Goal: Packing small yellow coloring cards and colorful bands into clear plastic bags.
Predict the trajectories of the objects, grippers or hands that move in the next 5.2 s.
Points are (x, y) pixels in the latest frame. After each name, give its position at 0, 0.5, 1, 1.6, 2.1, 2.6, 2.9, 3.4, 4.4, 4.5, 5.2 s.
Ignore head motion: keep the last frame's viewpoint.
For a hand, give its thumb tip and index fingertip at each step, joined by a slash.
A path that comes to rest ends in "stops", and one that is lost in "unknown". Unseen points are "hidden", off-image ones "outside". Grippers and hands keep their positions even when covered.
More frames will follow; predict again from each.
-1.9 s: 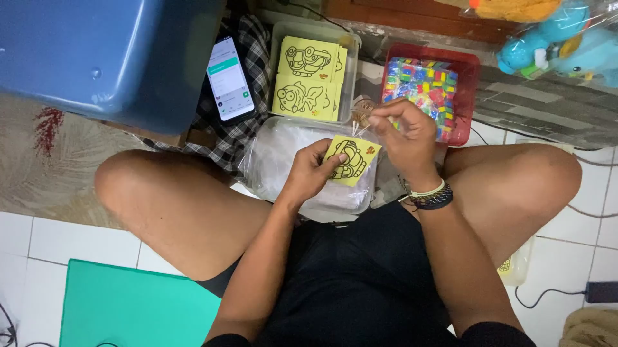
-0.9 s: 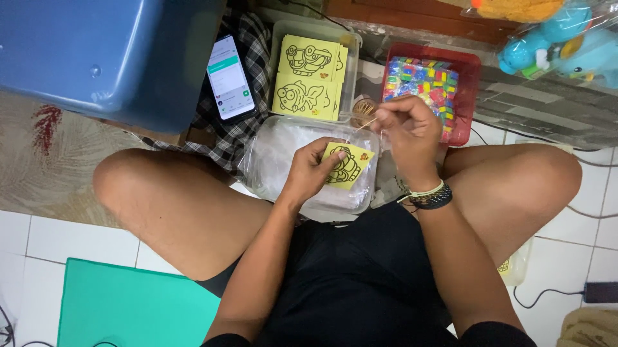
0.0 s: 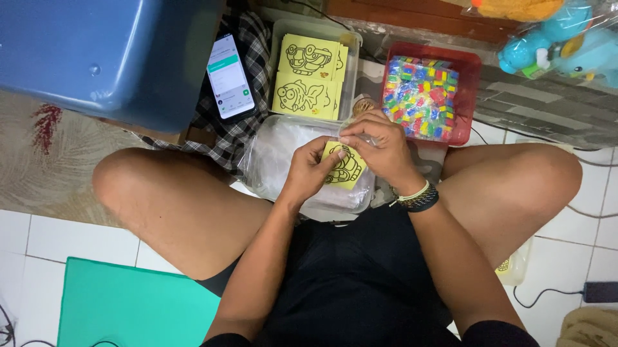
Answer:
yellow car coloring card: (344, 165) (336, 154) (334, 157) (332, 157) (331, 155) (339, 149) (325, 138) (322, 144) (338, 147) (335, 147) (331, 146)
clear plastic bag: (345, 156) (338, 140) (334, 146) (334, 145) (332, 139) (343, 133) (323, 124) (321, 130) (341, 135) (337, 136) (333, 134)
strip of colorful bands: hidden hidden hidden hidden hidden hidden hidden hidden (398, 109) (411, 102) (427, 92)
left hand: (343, 155)/(346, 148) (331, 143)/(333, 133) (332, 143)/(332, 132) (326, 136)/(327, 141) (317, 129)/(327, 133) (328, 147)/(310, 107) (315, 134)/(313, 122) (314, 137)/(313, 126) (334, 146)/(334, 134) (332, 146)/(330, 134) (328, 146)/(327, 133)
right hand: (339, 139)/(343, 135) (348, 123)/(366, 88) (344, 133)/(347, 129) (346, 139)/(347, 137) (349, 132)/(348, 139) (361, 115)/(364, 134) (397, 126)/(423, 99) (396, 117)/(406, 100) (399, 104)/(403, 100) (423, 100)/(431, 86) (442, 92)/(444, 84)

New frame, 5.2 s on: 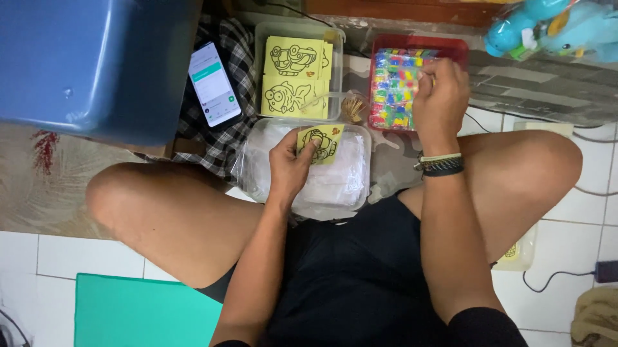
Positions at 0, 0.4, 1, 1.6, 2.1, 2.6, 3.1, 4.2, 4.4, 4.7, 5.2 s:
yellow car coloring card: (319, 144) (323, 147) (330, 150) (322, 144) (323, 148) (315, 146) (316, 147) (313, 143) (314, 139) (318, 145) (324, 144)
clear plastic bag: (320, 132) (324, 135) (332, 139) (324, 130) (324, 137) (317, 130) (320, 128) (315, 135) (315, 134) (318, 143) (324, 143)
strip of colorful bands: (409, 82) (361, 111) (344, 136) (339, 139) (340, 144) (331, 141) (333, 146) (329, 140) (331, 138) (336, 146) (345, 135)
left hand: (316, 144)/(314, 132) (321, 145)/(318, 131) (327, 150)/(329, 137) (319, 144)/(313, 124) (317, 146)/(322, 135) (310, 139)/(309, 118) (311, 140)/(308, 117) (309, 134)/(305, 131) (310, 138)/(305, 136) (312, 141)/(307, 136) (316, 135)/(307, 129)
right hand: (425, 81)/(425, 73) (372, 106)/(375, 104) (345, 128)/(344, 122) (345, 122)/(342, 119) (342, 112)/(341, 122) (333, 127)/(329, 112) (332, 131)/(326, 121) (332, 132)/(332, 125) (329, 128)/(332, 125) (326, 132)/(331, 124) (344, 133)/(345, 127)

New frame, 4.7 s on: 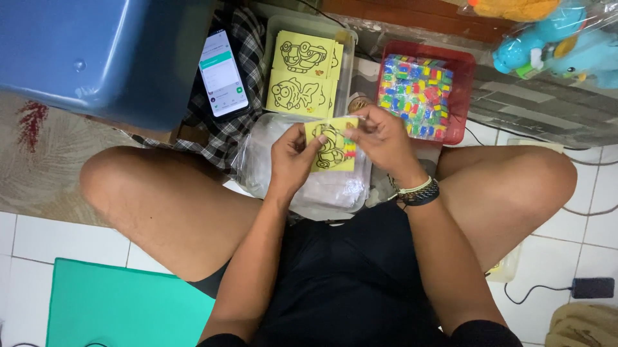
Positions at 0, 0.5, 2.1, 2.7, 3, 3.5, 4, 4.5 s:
yellow car coloring card: (331, 145) (337, 144) (472, 212) (481, 219) hidden hidden hidden hidden
clear plastic bag: (331, 143) (337, 143) (472, 212) (481, 219) hidden hidden hidden hidden
strip of colorful bands: (350, 147) (358, 137) (481, 217) hidden hidden hidden hidden hidden
clear plastic bag: hidden hidden hidden hidden hidden hidden (317, 154) (342, 160)
left hand: (325, 140)/(320, 134) (329, 134)/(320, 127) (313, 134)/(310, 138) (341, 140)/(338, 137) (344, 120)/(342, 83) (295, 119)/(293, 110) (299, 132)/(296, 123) (341, 155)/(319, 102)
right hand: (341, 132)/(347, 124) (358, 134)/(360, 129) (474, 225)/(489, 218) (471, 231)/(482, 219) (469, 189)/(477, 187) (575, 159)/(578, 130) (332, 138)/(333, 122) (350, 131)/(349, 128)

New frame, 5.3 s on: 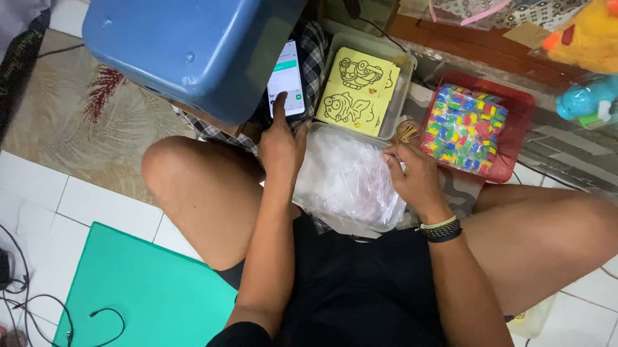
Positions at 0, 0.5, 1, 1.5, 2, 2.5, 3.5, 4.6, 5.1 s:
clear plastic bag: (369, 175) (373, 180) (377, 178) (388, 158) (386, 165) (384, 168) (381, 167) (386, 167) (386, 164)
left hand: (308, 125)/(284, 95) (383, 186)/(366, 125) (376, 180)/(372, 164) (377, 180)/(374, 155) (325, 128)/(292, 101) (311, 130)/(271, 104) (303, 132)/(270, 93) (313, 107)/(266, 79) (321, 118)/(270, 87)
right hand: (387, 158)/(383, 155) (386, 158)/(384, 157) (380, 158)/(379, 163) (402, 158)/(403, 158) (401, 154)/(399, 158) (400, 155)/(397, 157) (401, 154)/(399, 157) (407, 150)/(403, 153) (406, 151)/(403, 153)

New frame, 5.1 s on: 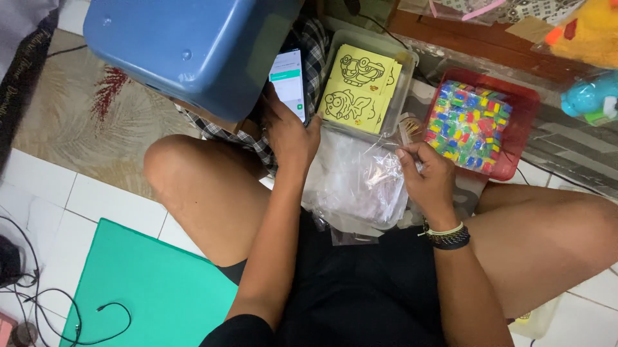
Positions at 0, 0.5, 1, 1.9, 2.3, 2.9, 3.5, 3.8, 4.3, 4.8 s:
clear plastic bag: (383, 165) (385, 166) (382, 153) (383, 123) (387, 126) (353, 109) (354, 107) (364, 110) (364, 119) (358, 102)
yellow fish coloring card: (349, 106) (349, 106) (349, 106) (349, 106) (349, 106) (349, 106) (348, 101) (388, 73) (443, 81) (363, 143)
left hand: (319, 117)/(267, 86) (322, 134)/(289, 100) (387, 184)/(381, 126) (382, 136)/(379, 127) (390, 142)/(384, 122) (363, 122)/(356, 114) (360, 124)/(357, 114) (363, 126)/(359, 116) (370, 129)/(365, 121) (359, 112)/(358, 100)
right hand: (403, 152)/(400, 153) (407, 150)/(404, 152) (396, 148)/(396, 147) (467, 117)/(467, 114) (413, 120)/(413, 118) (367, 94)/(360, 87) (378, 96)/(374, 92) (421, 71)/(423, 67) (456, 93)/(454, 73) (381, 136)/(384, 137)

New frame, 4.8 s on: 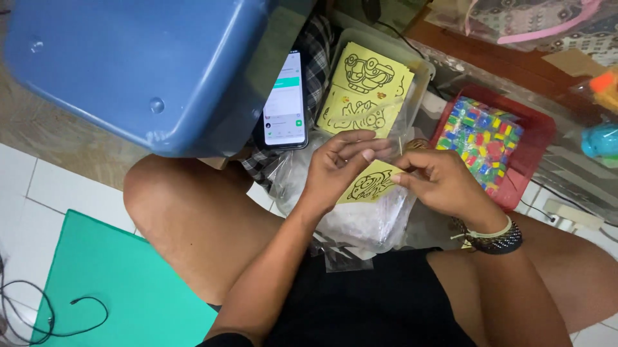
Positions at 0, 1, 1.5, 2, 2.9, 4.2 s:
clear plastic bag: (372, 138) (380, 136) (369, 150) (373, 147) (383, 144) (375, 171)
yellow fish coloring card: (372, 183) (422, 169) (368, 207) (371, 206) (380, 194) (410, 145)
left hand: (372, 150)/(372, 134) (376, 157)/(375, 129) (358, 143)/(358, 139) (363, 142)/(368, 139) (373, 155)/(366, 146) (384, 172)/(387, 156)
right hand: (393, 180)/(396, 181) (447, 179)/(439, 164) (396, 202)/(397, 204) (402, 201)/(402, 204) (412, 194)/(419, 196) (429, 165)/(438, 165)

